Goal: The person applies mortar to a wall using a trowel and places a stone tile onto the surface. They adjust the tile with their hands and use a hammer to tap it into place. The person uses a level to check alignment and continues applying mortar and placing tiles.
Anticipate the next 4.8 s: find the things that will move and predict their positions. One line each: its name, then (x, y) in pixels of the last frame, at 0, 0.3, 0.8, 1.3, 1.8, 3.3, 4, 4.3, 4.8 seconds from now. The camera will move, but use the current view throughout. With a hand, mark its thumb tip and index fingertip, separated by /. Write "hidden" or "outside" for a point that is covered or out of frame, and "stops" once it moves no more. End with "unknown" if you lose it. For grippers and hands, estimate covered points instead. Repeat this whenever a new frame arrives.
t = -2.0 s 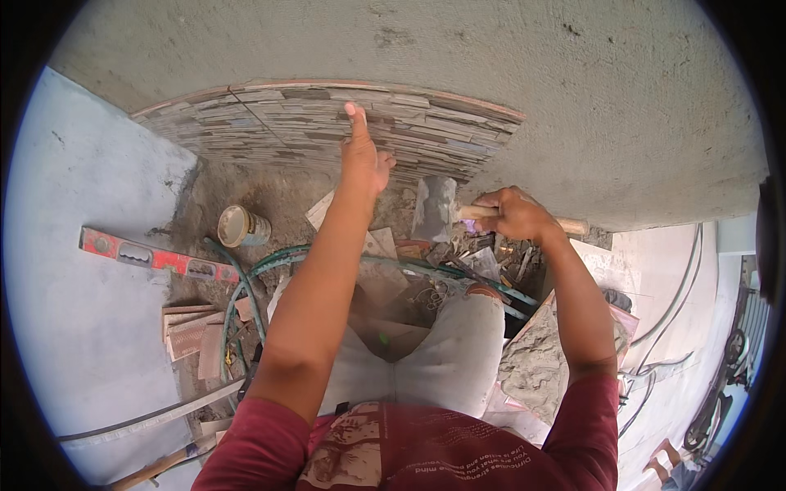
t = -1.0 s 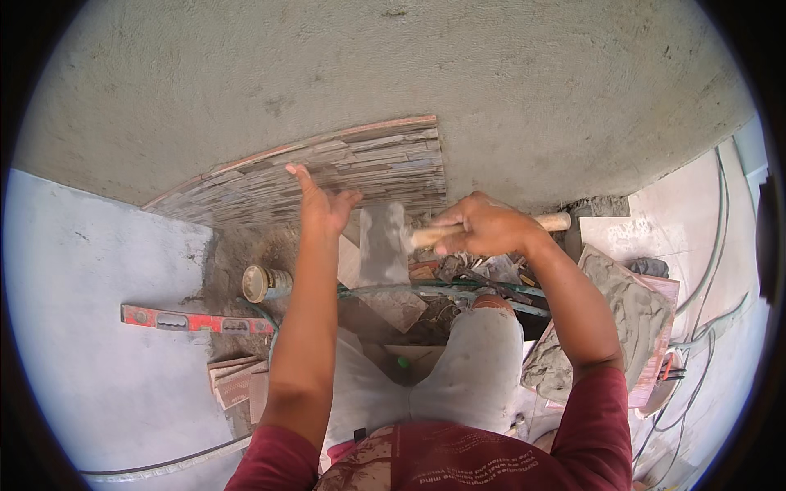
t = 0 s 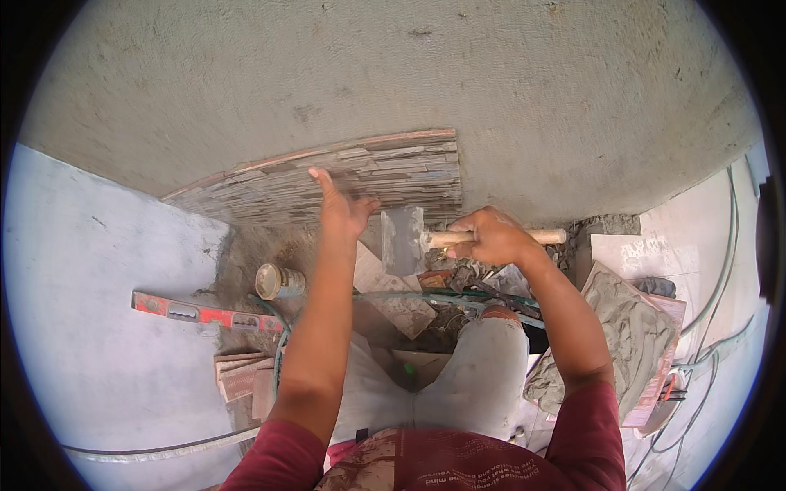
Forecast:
rubber mallet with wooden handle: (429, 239) (437, 273) (429, 254) (416, 251) (436, 231) (368, 249) (395, 293) (376, 275) (477, 349)
left hand: (305, 173)/(329, 180) (322, 170)/(342, 190) (323, 173)/(337, 183) (322, 175)/(335, 181) (330, 171)/(350, 183) unknown
right hand: (445, 266)/(446, 247) (448, 280)/(454, 262) (442, 271)/(454, 258) (426, 261)/(436, 248) (446, 268)/(447, 248) (380, 257)/(386, 244) (417, 294)/(414, 276) (393, 272)/(396, 249) (481, 370)/(485, 368)

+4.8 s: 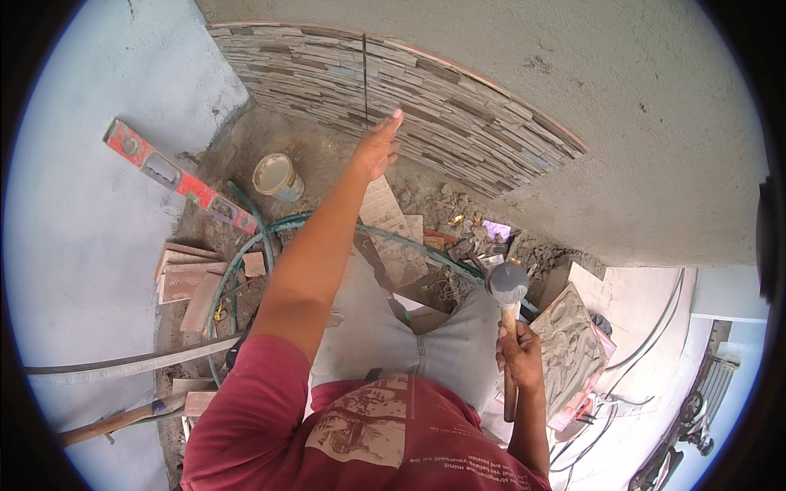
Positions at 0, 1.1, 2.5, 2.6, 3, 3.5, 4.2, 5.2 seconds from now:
rubber mallet with wooden handle: (508, 309) (436, 260) stops
green tape measure: hidden (405, 306) (428, 311) (434, 313) (443, 315) (444, 307) (393, 318) (441, 401)
mortar trowel: hidden hidden (481, 479) (481, 479) (481, 479) (481, 479) (481, 479) (500, 465)
left hand: (400, 111)/(389, 125) (422, 295)/(406, 277) (365, 164)/(369, 176) (360, 172)/(360, 185) (417, 145)/(405, 160) (417, 158)/(403, 170) (424, 310)/(415, 309) (391, 281)/(386, 265)
right hand: (501, 329)/(499, 329) (441, 285)/(442, 278) (467, 298)/(438, 287) (476, 300)/(445, 288) (483, 301)/(463, 292) (494, 289)/(466, 282) (420, 339)/(436, 295) (486, 456)/(486, 458)

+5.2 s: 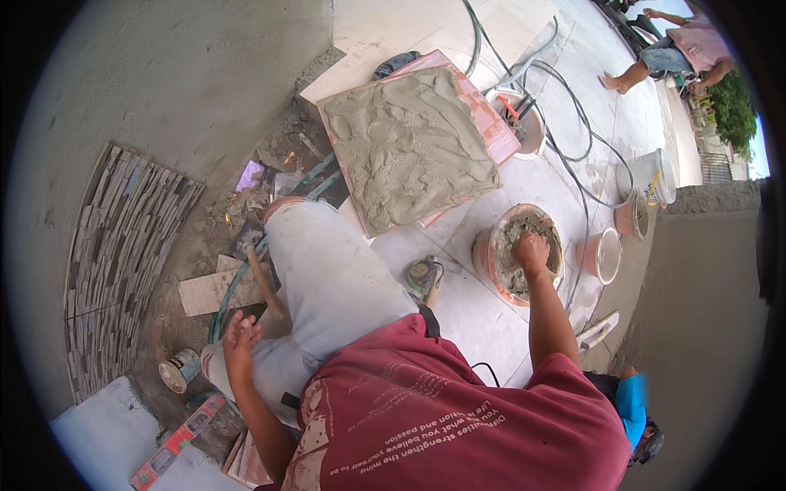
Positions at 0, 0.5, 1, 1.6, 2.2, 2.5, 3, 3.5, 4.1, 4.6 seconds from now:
stone-pattern wall tile: (129, 231) (129, 231) (129, 231) (129, 231) (118, 234) (122, 229) (109, 253) (119, 250) (178, 304) (204, 304)
mortar trowel: (528, 238) (542, 264) (483, 310) (309, 303) (48, 237) (45, 253) (51, 261) (55, 266) (229, 203) (210, 194)
left hand: (244, 321)/(241, 313) (248, 307)/(243, 301) (249, 304)/(247, 298) (243, 298)/(244, 293) (75, 255)/(104, 251) (88, 267)/(113, 256) (63, 260)/(95, 247) (76, 244)/(94, 242) (179, 353)/(174, 324) (206, 367)/(206, 332)
right hand: (515, 245)/(519, 244) (536, 272)/(536, 284) (488, 312)/(477, 328) (469, 311)/(485, 314) (96, 171)/(93, 144) (75, 197)/(75, 176) (91, 201)/(97, 196) (96, 213)/(97, 207) (300, 209)/(308, 187) (255, 177)/(257, 160)

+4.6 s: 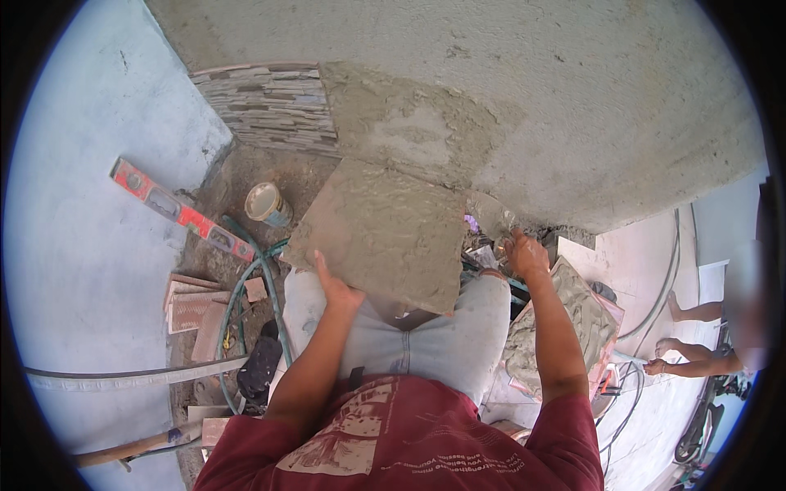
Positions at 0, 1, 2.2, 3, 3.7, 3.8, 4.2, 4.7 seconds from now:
mortar trowel: (497, 221) (438, 243) (485, 449) (549, 296) (473, 256) (465, 260) (459, 258) (428, 267)
left hand: (314, 251)/(343, 238) (314, 253)/(341, 240) (303, 235)/(327, 225) (310, 249)/(340, 236) (319, 248)/(357, 234) (320, 248)/(359, 234) (323, 248)/(358, 237) (313, 249)/(349, 230)
right hand: (506, 244)/(515, 237) (465, 261)/(468, 249) (462, 439)/(465, 441) (531, 336)/(541, 331) (493, 271)/(495, 259) (491, 278)/(493, 266) (475, 281)/(482, 273) (443, 281)/(453, 266)

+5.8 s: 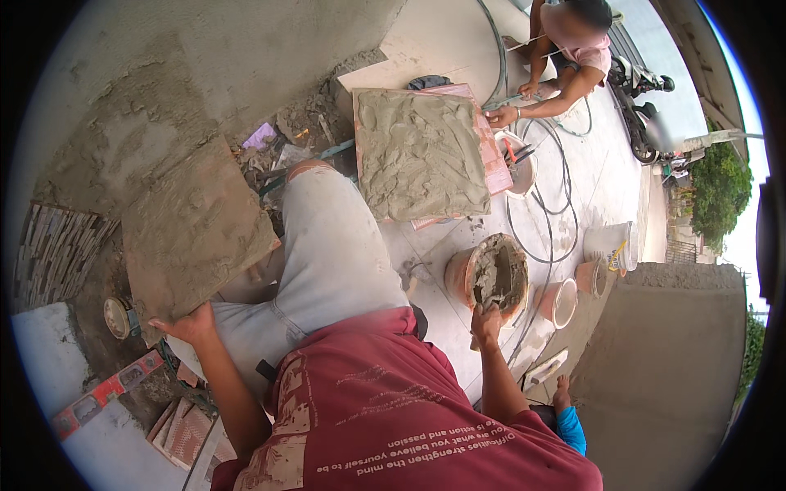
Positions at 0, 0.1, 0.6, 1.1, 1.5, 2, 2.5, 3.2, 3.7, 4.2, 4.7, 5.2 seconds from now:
stone-pattern wall tile: (196, 230) (196, 230) (186, 240) (180, 247) (181, 248) (177, 243) (177, 247) (195, 227) (192, 232) (187, 238) (176, 245) (180, 251)
mortar trowel: (488, 285) (480, 284) (476, 242) (281, 183) (262, 242) (209, 260) (255, 226) (462, 311) (469, 266) (262, 146) (232, 140) (198, 192)
left hand: (147, 320)/(159, 285) (146, 318)/(158, 283) (156, 324)/(161, 280) (161, 319)/(165, 275) (160, 317)/(166, 271) (159, 325)/(160, 274) (158, 327)/(158, 278) (143, 326)/(155, 283) (150, 328)/(155, 284) (161, 321)/(166, 280) (166, 318)/(171, 278) (168, 319)/(177, 279)
right hand: (477, 305)/(487, 308) (454, 310)/(465, 310) (464, 281)/(461, 286) (312, 192)/(317, 174) (282, 245)/(292, 226) (218, 270)/(230, 253) (321, 259)/(307, 240) (443, 318)/(446, 322) (450, 307)/(459, 296) (284, 152)/(289, 149) (251, 133)/(257, 128) (220, 178)/(216, 168)

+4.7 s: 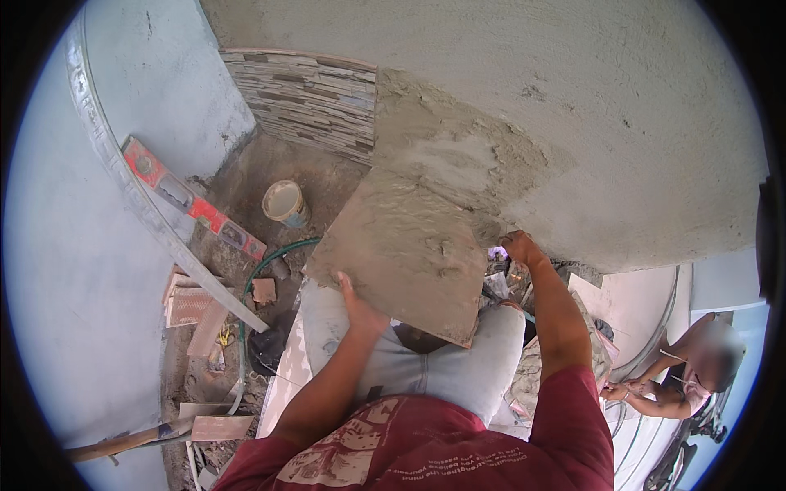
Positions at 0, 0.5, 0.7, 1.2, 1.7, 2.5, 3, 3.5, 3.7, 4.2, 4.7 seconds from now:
mortar trowel: (486, 231) (448, 240) (425, 255) (470, 285) outside (520, 272) (466, 221) (438, 198) (431, 198) (418, 193) (438, 202)
left hand: (337, 272)/(368, 256) (338, 275)/(369, 260) (336, 274)/(368, 258) (329, 268)/(364, 250) (323, 255)/(355, 242) (331, 268)/(360, 250) (338, 274)/(368, 261) (340, 281)/(369, 270) (341, 281)/(370, 271) unknown
right hand: (502, 245)/(505, 244) (473, 257)/(473, 244) (457, 275)/(455, 260) (497, 334)/(497, 318) outside (534, 287)/(539, 286) (481, 227)/(485, 223) (457, 208)/(461, 205) (448, 199)/(452, 198) (434, 197)/(438, 191) (465, 223)/(467, 210)

